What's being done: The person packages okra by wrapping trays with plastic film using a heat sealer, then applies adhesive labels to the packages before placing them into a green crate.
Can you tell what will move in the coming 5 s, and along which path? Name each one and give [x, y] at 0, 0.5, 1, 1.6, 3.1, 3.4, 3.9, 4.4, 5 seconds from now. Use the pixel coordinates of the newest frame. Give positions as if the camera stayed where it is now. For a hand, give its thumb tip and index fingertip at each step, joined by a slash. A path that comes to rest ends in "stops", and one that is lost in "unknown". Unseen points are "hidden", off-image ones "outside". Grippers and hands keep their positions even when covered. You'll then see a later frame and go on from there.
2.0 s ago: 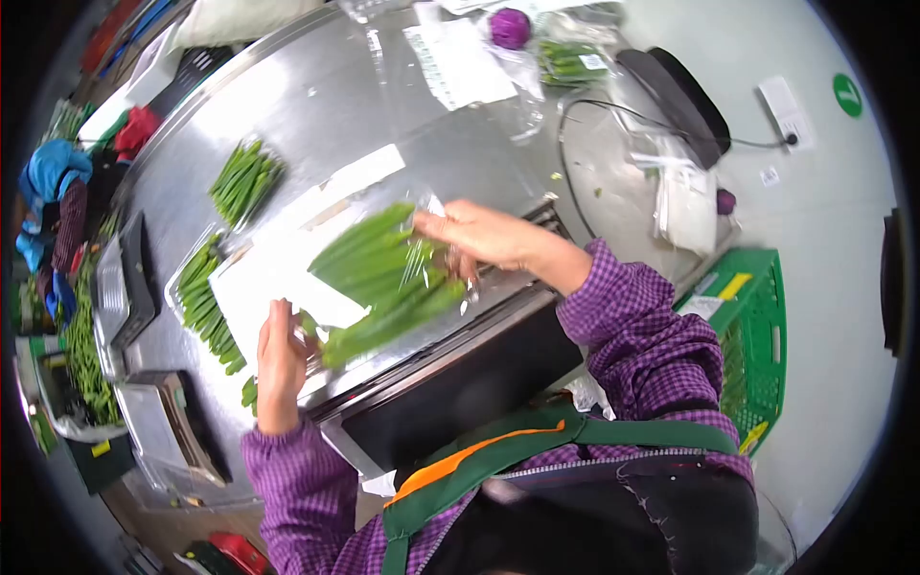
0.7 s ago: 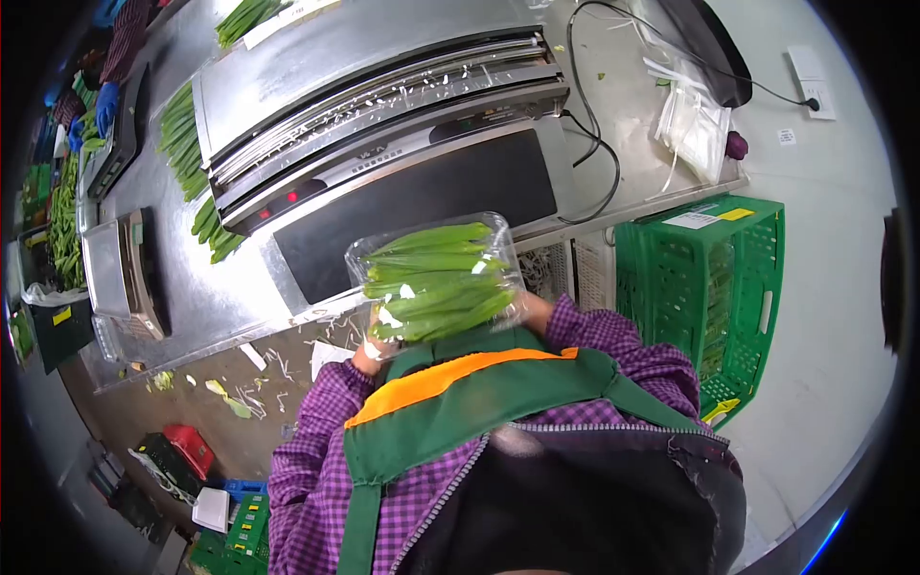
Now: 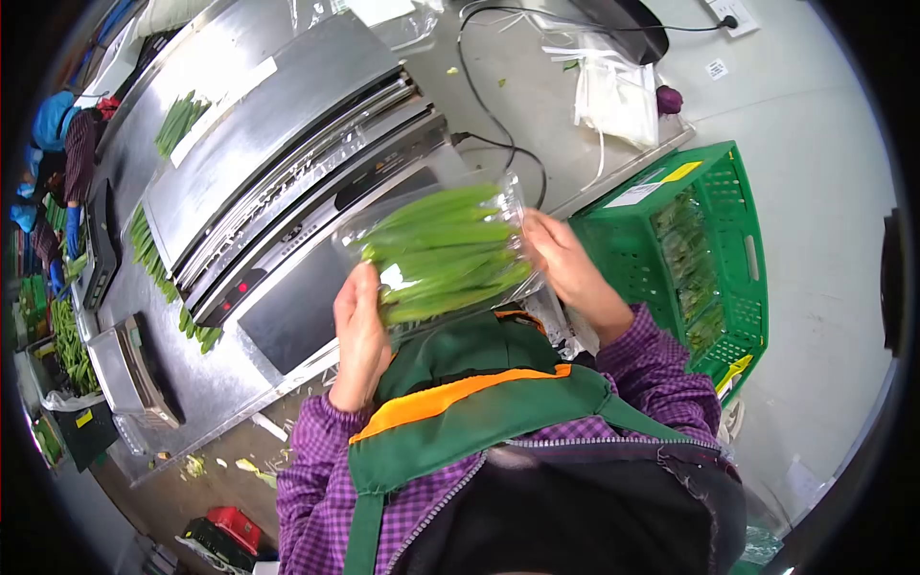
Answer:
clear tray of okra: [438, 252] [557, 141] [550, 160] [555, 154] stops
clear tray of okra: [198, 331] [198, 331] [198, 331] [208, 313] [226, 146] stops
left hand: [364, 270]/[386, 269] [425, 269]/[427, 252] [284, 323]/[285, 309] [191, 348]/[186, 345] [187, 208]/[182, 197] [177, 199]/[167, 186] [182, 177]/[178, 163] [180, 179]/[176, 159] [173, 204]/[166, 189]
right hand: [528, 221]/[504, 213] [598, 115]/[590, 120] [583, 138]/[579, 137] [219, 335]/[209, 328] [265, 94]/[262, 78] [260, 80]/[255, 66] [225, 101]/[230, 96] [234, 105]/[235, 101] [237, 104]/[243, 100]

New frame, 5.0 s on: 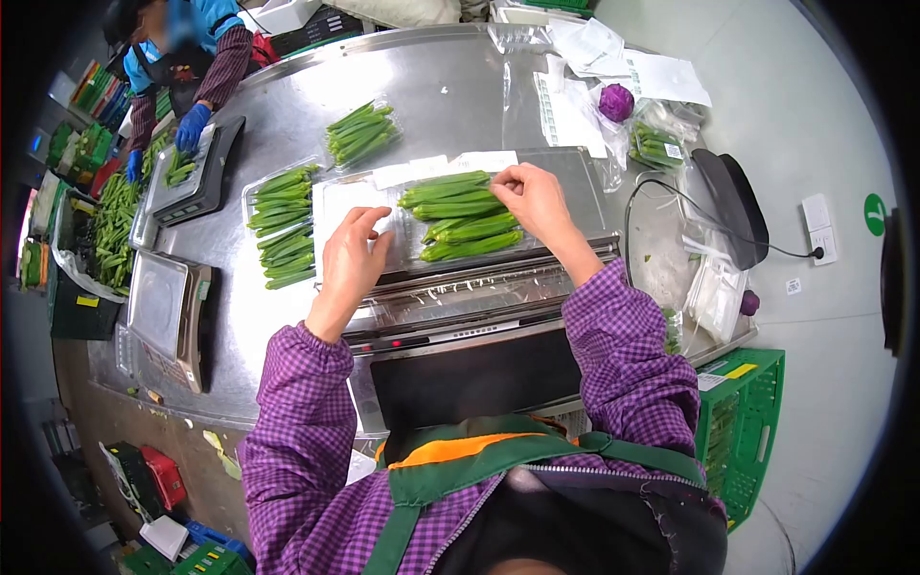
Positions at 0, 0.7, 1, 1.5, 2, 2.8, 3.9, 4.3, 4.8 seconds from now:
clear plastic wrapping film: [467, 298] [467, 298] [467, 298] [467, 298] [468, 289] [484, 289] [473, 309] [476, 208] [476, 230]
left hand: [389, 235]/[387, 214] [398, 254]/[387, 230] [398, 260]/[387, 235] [385, 281]/[375, 265] [380, 312]/[360, 307] [400, 259]/[384, 237] [383, 346]/[366, 312] [297, 191]/[330, 204] [407, 180]/[420, 195]
right hand: [496, 189]/[500, 187] [529, 203]/[532, 192] [531, 214]/[536, 213] [539, 242]/[545, 240] [565, 282]/[582, 283] [575, 273]/[587, 274] [587, 291]/[582, 282] [658, 160]/[638, 137] [534, 184]/[524, 190]

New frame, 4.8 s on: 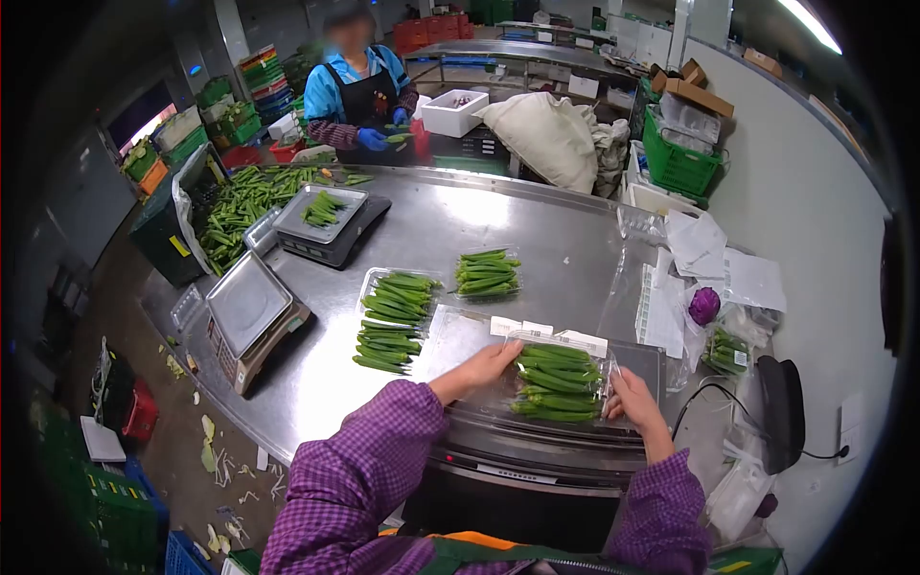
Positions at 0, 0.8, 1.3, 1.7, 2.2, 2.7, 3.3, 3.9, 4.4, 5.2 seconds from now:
clear tray of okra: [558, 384] [520, 511] [509, 536] [507, 542] [499, 547] [509, 554] [503, 560] outside [544, 572] [679, 459]
clear plastic wrapping film: [553, 395] [532, 436] stops
left hand: [521, 340]/[523, 353] [478, 477]/[481, 497] [443, 513]/[433, 537] [411, 518]/[434, 529] [408, 523]/[439, 523] [416, 522]/[418, 539] [424, 531]/[420, 543] [483, 552]/[496, 544] [496, 544]/[513, 548] [465, 466]/[469, 456]
right hand: [613, 374]/[603, 375] [574, 505]/[562, 515] [564, 558]/[563, 569] [580, 558]/[571, 545] [568, 566]/[568, 549] [596, 552]/[591, 562] [594, 565]/[582, 572] outside [639, 550]/[589, 539] [714, 437]/[722, 427]

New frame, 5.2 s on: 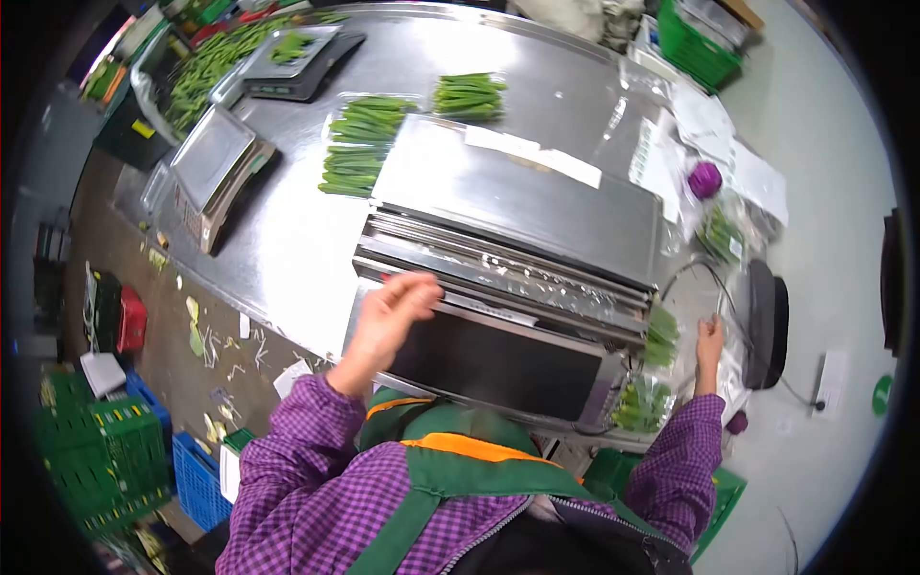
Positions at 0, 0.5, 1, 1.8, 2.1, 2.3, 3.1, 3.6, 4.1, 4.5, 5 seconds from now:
clear tray of okra: [365, 129] [365, 129] [365, 123] [528, 201] [530, 201] [530, 201] [530, 201] [531, 217] [483, 364] [476, 387] [469, 408]
clear plastic wrapping film: [517, 276] [517, 276] [517, 276] [517, 276] [517, 276] [503, 267] [536, 186] [510, 240] [525, 275] stops
left hand: [428, 290]/[434, 280] [318, 128]/[314, 123] [324, 128]/[328, 124] [467, 197]/[467, 187] [400, 232]/[388, 227] [425, 245]/[412, 234] [419, 70]/[416, 96] [483, 153]/[493, 179] [435, 314]/[439, 336] [380, 329]/[387, 343] [433, 436]/[441, 430]
right hand: [703, 322]/[711, 315] [412, 98]/[419, 94] [404, 123]/[411, 126] [583, 224]/[595, 207] [611, 296]/[626, 302] [581, 289]/[602, 289] [685, 163]/[669, 137] [601, 207]/[580, 222] [548, 361]/[526, 373] [570, 393]/[566, 389] [492, 448]/[479, 437]

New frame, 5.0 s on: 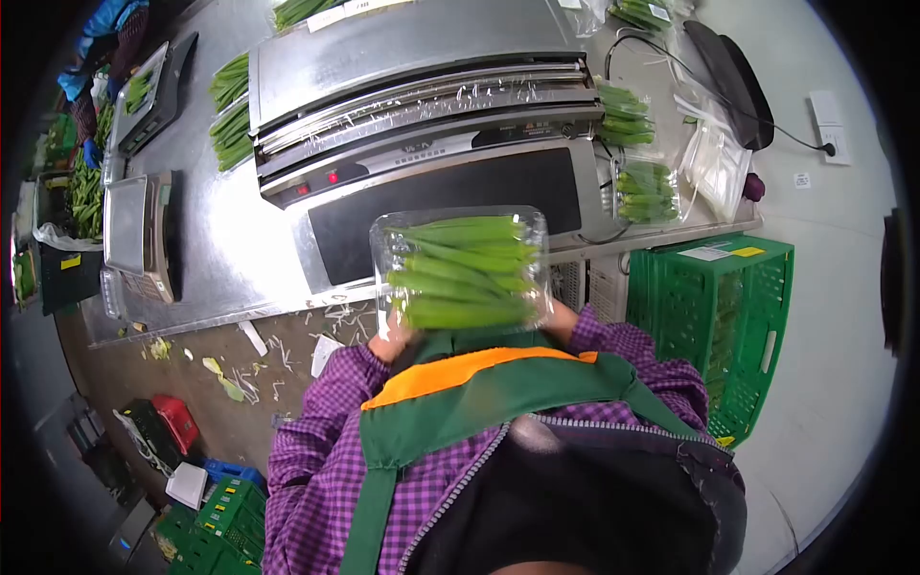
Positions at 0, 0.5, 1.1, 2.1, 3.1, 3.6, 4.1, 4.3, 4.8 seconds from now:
clear tray of okra: [460, 270] [496, 319] [486, 197] [592, 42] hidden hidden [598, 46] stops
clear tray of okra: [305, 10] [305, 10] [305, 10] [305, 10] [305, 10] outside [374, 22] [388, 28] [392, 27]
clear plastic wrapping film: [428, 105] [428, 105] [428, 105] [428, 105] [428, 105] [428, 105] [428, 105] [428, 105] [410, 106]
left hand: [436, 318]/[443, 308] [419, 302]/[428, 266] [421, 198]/[457, 200] unknown
right hand: [502, 298]/[485, 294] [475, 280]/[454, 270] [567, 184]/[549, 167] [619, 32]/[620, 24] outside outside [457, 22]/[458, 15] [477, 41]/[483, 32] [509, 84]/[528, 82]

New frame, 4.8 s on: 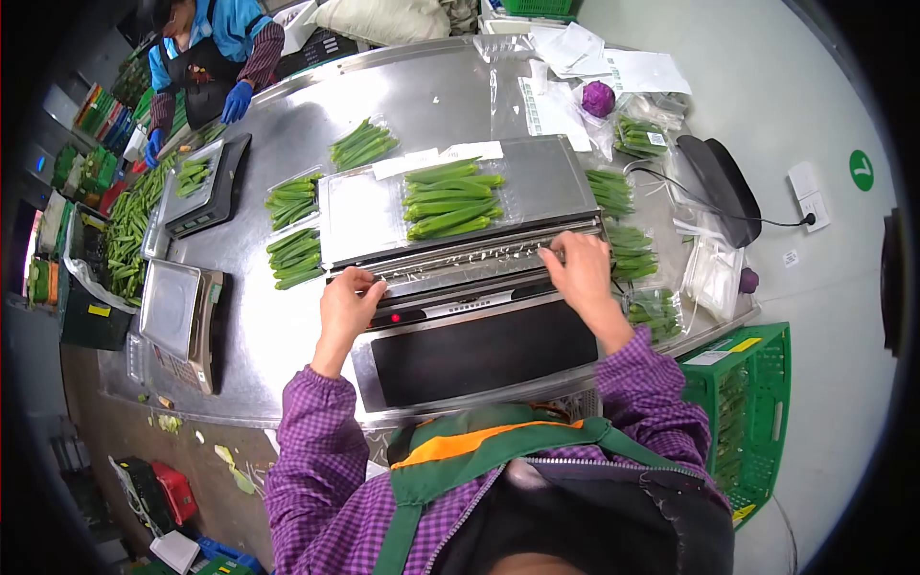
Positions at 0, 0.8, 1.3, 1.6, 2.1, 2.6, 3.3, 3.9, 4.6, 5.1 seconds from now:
clear tray of okra: [453, 198] [452, 198] [459, 198] [459, 198] [459, 198] [459, 198] [472, 237] [482, 372] [478, 405] [492, 446]
clear plastic wrapping film: [463, 266] [458, 268] [468, 266] [463, 267] [473, 280] [445, 166] [476, 260] stops
left hand: [381, 285]/[367, 281] [404, 235]/[392, 221] [369, 286]/[357, 285] [392, 278]/[381, 263] [381, 301]/[399, 297] [355, 106]/[378, 114] [405, 207]/[423, 224] [415, 371]/[423, 390] [413, 414]/[416, 434] [438, 416]/[458, 406]
right hand: [546, 254]/[560, 251] [514, 211]/[522, 192] [563, 246]/[575, 249] [541, 239]/[544, 238] [560, 239]/[548, 235] [520, 84]/[504, 73] [534, 203]/[527, 227] [547, 366]/[545, 379] [548, 394]/[544, 408] [539, 450]/[510, 443]

